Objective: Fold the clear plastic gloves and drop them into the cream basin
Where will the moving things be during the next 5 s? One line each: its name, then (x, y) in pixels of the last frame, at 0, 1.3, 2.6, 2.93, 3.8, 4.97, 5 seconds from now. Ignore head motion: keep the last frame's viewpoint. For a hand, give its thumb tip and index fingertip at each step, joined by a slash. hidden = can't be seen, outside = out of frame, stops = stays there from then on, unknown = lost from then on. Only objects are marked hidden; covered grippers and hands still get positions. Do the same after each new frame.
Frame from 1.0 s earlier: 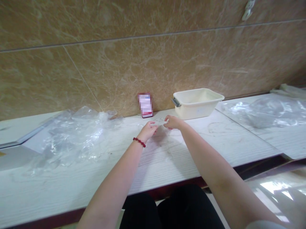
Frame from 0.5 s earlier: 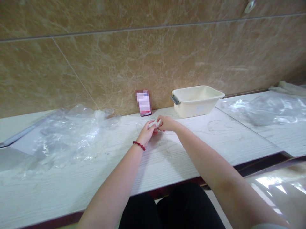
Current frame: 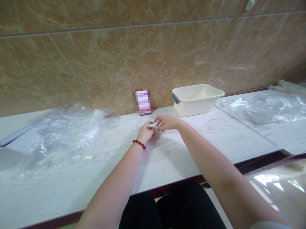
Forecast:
clear plastic glove: (155, 132) (156, 133) (155, 135) (151, 139) (151, 139) (147, 148) (147, 148)
left hand: (155, 129)/(154, 123) (155, 130)/(155, 125) (154, 135)/(151, 130) (137, 138)/(140, 133) (137, 158)/(141, 157) (130, 162)/(134, 164) (130, 160)/(133, 163)
right hand: (158, 131)/(155, 123) (164, 130)/(162, 125) (167, 135)/(160, 126) (165, 124)/(162, 119) (167, 157)/(159, 144) (160, 151)/(160, 158) (160, 150)/(161, 157)

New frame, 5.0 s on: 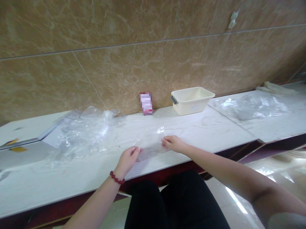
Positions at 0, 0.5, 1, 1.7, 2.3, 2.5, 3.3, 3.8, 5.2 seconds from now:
clear plastic glove: (151, 141) (152, 143) (153, 141) (153, 139) (153, 139) (156, 138) (158, 138) (155, 137) (158, 142)
left hand: (140, 149)/(142, 151) (142, 142)/(141, 141) (144, 141)/(142, 136) (142, 136)/(142, 132) (143, 136)/(144, 131) (156, 141)/(154, 134) (159, 144)/(156, 134) (160, 145)/(156, 134) (159, 150)/(156, 135)
right hand: (162, 141)/(163, 147) (161, 138)/(162, 139) (163, 136)/(162, 126) (164, 130)/(162, 125) (165, 133)/(161, 132) (165, 133)/(161, 132) (166, 143)/(165, 138) (158, 135)/(156, 130) (168, 145)/(167, 145)

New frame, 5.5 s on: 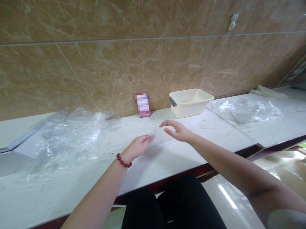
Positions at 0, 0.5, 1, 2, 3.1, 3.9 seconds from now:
clear plastic glove: (154, 135) (145, 134) (146, 134) (150, 134) (147, 131) (147, 131)
left hand: (153, 139)/(157, 137) (138, 130)/(141, 127) (141, 134)/(143, 127) (142, 134)/(143, 130) (139, 134)/(140, 126) (142, 136)/(143, 127)
right hand: (165, 130)/(161, 128) (154, 123)/(150, 131) (152, 131)/(150, 130) (154, 126)/(155, 127) (152, 133)/(153, 133) (153, 130)/(155, 130)

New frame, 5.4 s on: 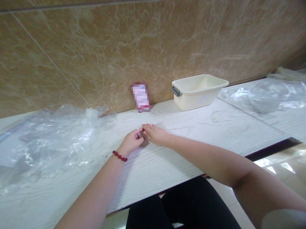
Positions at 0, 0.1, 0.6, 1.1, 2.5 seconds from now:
clear plastic glove: (147, 134) (146, 135) (148, 133) (146, 125) (149, 129)
left hand: (144, 138)/(146, 129) (145, 139)/(146, 128) (146, 139)/(145, 128) (145, 131)/(138, 120) (144, 131)/(146, 124)
right hand: (145, 133)/(142, 126) (145, 134)/(144, 127) (153, 128)/(152, 120) (153, 121)/(153, 129) (152, 122)/(151, 124)

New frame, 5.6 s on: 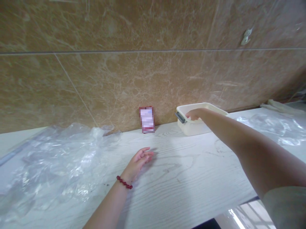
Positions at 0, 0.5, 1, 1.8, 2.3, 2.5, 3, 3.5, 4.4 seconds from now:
clear plastic glove: hidden hidden hidden hidden hidden (72, 159) (50, 162) (69, 158) (141, 164)
left hand: (149, 156)/(150, 149) (149, 156)/(150, 150) (149, 155)/(150, 150) (142, 154)/(143, 146) (82, 153)/(78, 138) (70, 150)/(70, 143) (43, 141)/(44, 145) (80, 143)/(71, 146) (130, 161)/(120, 162)

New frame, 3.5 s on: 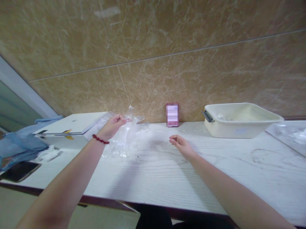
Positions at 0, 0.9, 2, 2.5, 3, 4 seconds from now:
clear plastic glove: (122, 128) (162, 146) (170, 138) (173, 120) (174, 148) (173, 146)
left hand: (128, 121)/(123, 122) (156, 141)/(148, 141) (161, 124)/(160, 120) (162, 116)/(162, 114) (166, 163)/(168, 164) (180, 166)/(177, 151)
right hand: (172, 140)/(170, 139) (177, 135)/(176, 137) (179, 121)/(180, 121) (190, 118)/(188, 117) (191, 167)/(188, 166) (177, 152)/(175, 146)

